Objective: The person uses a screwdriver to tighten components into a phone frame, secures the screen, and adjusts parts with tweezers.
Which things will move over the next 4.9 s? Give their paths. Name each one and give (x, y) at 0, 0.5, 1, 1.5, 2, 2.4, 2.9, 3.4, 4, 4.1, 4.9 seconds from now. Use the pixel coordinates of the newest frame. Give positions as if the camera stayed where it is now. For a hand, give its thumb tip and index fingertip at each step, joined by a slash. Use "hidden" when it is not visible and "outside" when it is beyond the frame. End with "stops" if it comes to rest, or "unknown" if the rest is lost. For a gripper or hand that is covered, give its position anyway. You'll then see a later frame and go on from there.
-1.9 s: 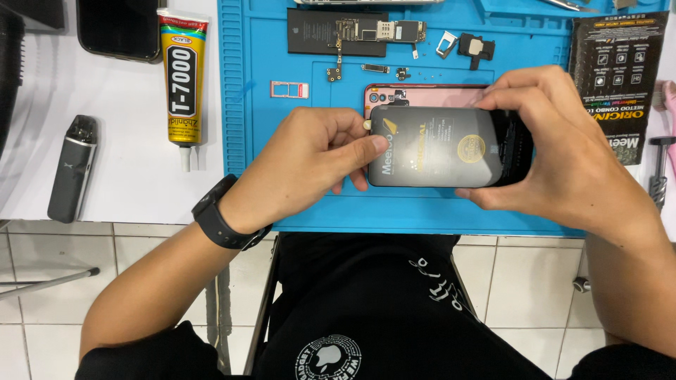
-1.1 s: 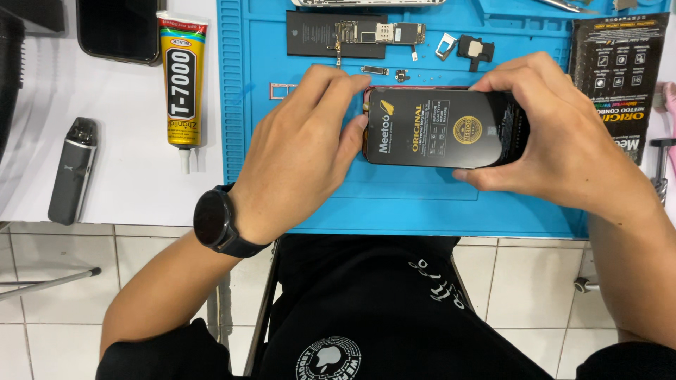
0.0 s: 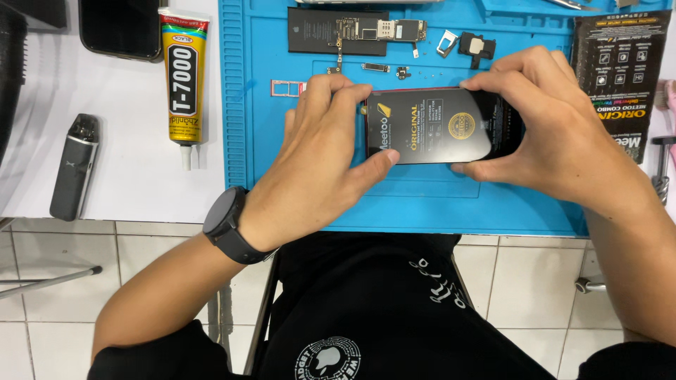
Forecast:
black phone body with screen: (444, 126) (449, 130) (446, 142) (451, 240) (456, 256) (453, 260) (457, 253) (452, 246) (449, 170) hidden hidden
red phone back cover: (428, 90) (430, 93) (438, 102) (449, 200) (454, 226) (455, 236) (457, 235) (455, 220) (454, 138) (445, 138) (436, 158)
left hand: (391, 154)/(368, 94) (387, 148)/(382, 101) (415, 145)/(403, 115) (404, 242)/(399, 210) (401, 261)/(402, 231) (399, 267)/(402, 238) (398, 264)/(405, 234) (395, 247)/(399, 219) (381, 151)/(409, 144) (394, 152)/(409, 146) (363, 185)/(391, 175)
right hand: (461, 168)/(466, 83) (466, 175)/(470, 85) (464, 183)/(469, 94) (510, 258)/(486, 164) (503, 258)/(478, 223) (498, 268)/(477, 238) (497, 270)/(475, 240) (488, 262)/(475, 231) (482, 161)/(473, 143) (481, 162)/(470, 148) (464, 199)/(456, 166)

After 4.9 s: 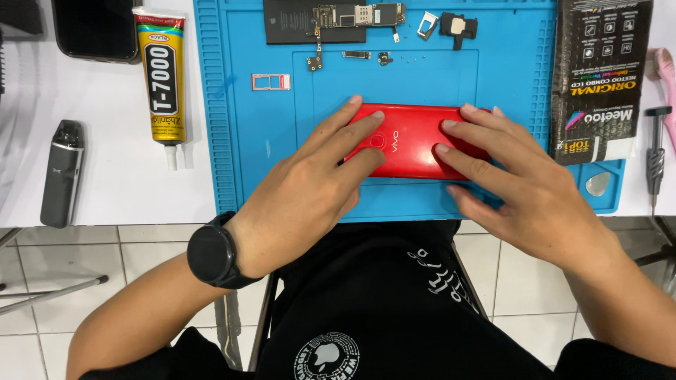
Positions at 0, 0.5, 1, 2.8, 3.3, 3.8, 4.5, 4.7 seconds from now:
red phone back cover: (415, 141) (418, 143) (424, 146) (429, 149) (427, 135) (425, 136) (422, 141) (422, 141)
metal tweezers: hidden hidden hidden outside (659, 133) (602, 135) (497, 71) (496, 72)
left hand: (349, 175)/(375, 163) (357, 173)/(376, 108) (353, 171)/(382, 100) (371, 167)/(385, 124) (369, 150)/(384, 116) (365, 152)/(382, 117) (362, 161)/(382, 117) (362, 159)/(382, 117)
right hand: (452, 183)/(441, 150) (454, 172)/(462, 111) (498, 140)/(484, 107) outside unknown

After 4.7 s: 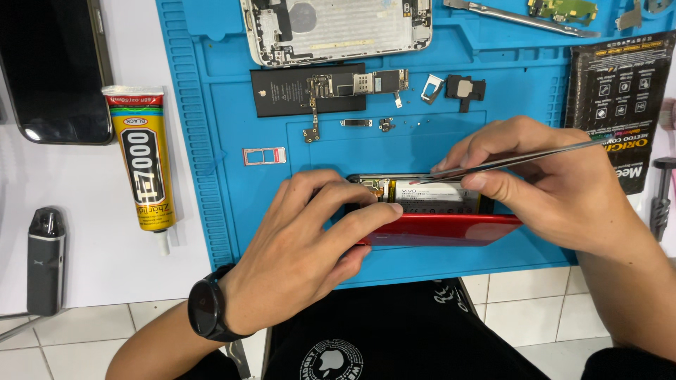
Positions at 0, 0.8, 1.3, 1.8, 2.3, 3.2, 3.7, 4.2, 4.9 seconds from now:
metal tweezers: (512, 160) (513, 162) (513, 157) (537, 138) (547, 140) (547, 164) (502, 175) (472, 175) (472, 175)
tiny red side button: (413, 183) (413, 183) (414, 181) (430, 159) stops
left hand: (369, 240)/(391, 209) (367, 240)/(389, 209) (370, 241)/(389, 208) (369, 241)/(390, 207) (371, 240)/(390, 207) (371, 240)/(390, 207) (372, 240)/(393, 208) (372, 239)/(391, 209) (410, 244)/(411, 207)
right hand: (467, 181)/(466, 164) (478, 179)/(480, 163) (469, 175)/(469, 160) (492, 155)/(490, 140) (496, 157)/(498, 140) (503, 182)/(502, 158) (466, 193)/(465, 177) (444, 179)/(447, 180) (450, 175)/(456, 190)

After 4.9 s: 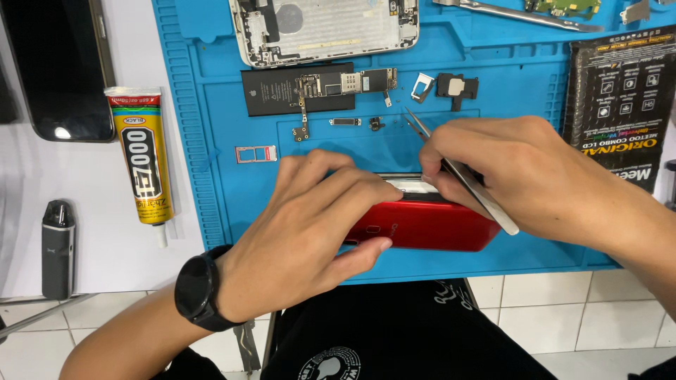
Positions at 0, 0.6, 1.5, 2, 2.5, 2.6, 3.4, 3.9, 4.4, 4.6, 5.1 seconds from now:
red phone back cover: (420, 225) (424, 226) (417, 225) (414, 220) (424, 203) (429, 201) (425, 207) (435, 198) (453, 179) (454, 174) (452, 170)
metal tweezers: (462, 172) (476, 171) (516, 247) (497, 235) (555, 199) (559, 188) (518, 143) (636, 151) (623, 225) (635, 227) (638, 246)
tiny red side button: (424, 157) (424, 157) (424, 157) (424, 157) (424, 157) (424, 157) (424, 157) (469, 177) (513, 196) stops
left hand: (392, 239)/(394, 203) (400, 233)/(401, 200) (397, 218)/(398, 196) (406, 258)/(410, 191) (401, 244)/(397, 183) (386, 223)/(392, 189) (370, 227)/(379, 195) (361, 201)/(363, 208) (381, 180)/(403, 193) (387, 177)/(402, 193) (389, 175)/(396, 216)
right hand: (441, 172)/(446, 187) (449, 172)/(449, 183) (444, 265)/(476, 242) (437, 253)/(465, 229) (512, 210)/(508, 186) (516, 189)/(509, 178) (455, 160)/(467, 150) (675, 143)/(636, 155) (565, 195)/(580, 207) (589, 196)/(597, 206) (584, 238)/(608, 223)

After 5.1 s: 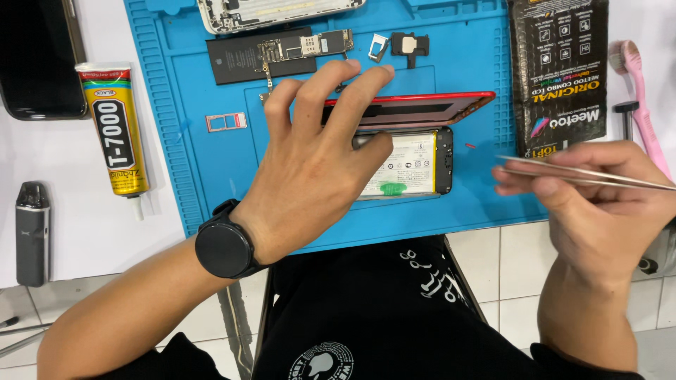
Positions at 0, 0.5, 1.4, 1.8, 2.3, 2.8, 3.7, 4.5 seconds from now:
red phone back cover: (404, 111) (406, 106) (411, 102) (408, 95) (416, 98) (406, 106) stops
metal tweezers: (586, 175) (529, 172) (495, 197) (490, 196) (487, 191) (480, 196) (480, 205) (645, 197)
left hand: (348, 124)/(356, 161) (357, 117)/(358, 156) (372, 115)/(376, 140) (369, 108)/(374, 138) (390, 110)/(383, 140) (408, 113)/(392, 142) (428, 114)/(418, 125) (355, 121)/(361, 161)
right hand: (538, 175)/(558, 159) (479, 155)/(490, 147) (470, 189)/(457, 179) (468, 188)/(455, 180) (451, 185)/(454, 179) (441, 187)/(448, 184) (442, 193)/(449, 188) (597, 188)/(582, 181)

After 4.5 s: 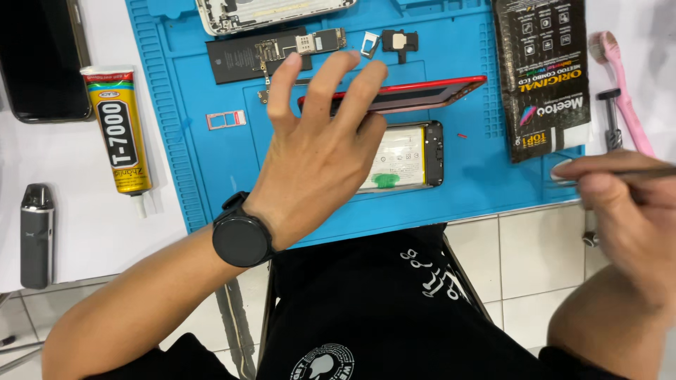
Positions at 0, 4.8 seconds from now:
red phone back cover: (393, 97) (398, 75)

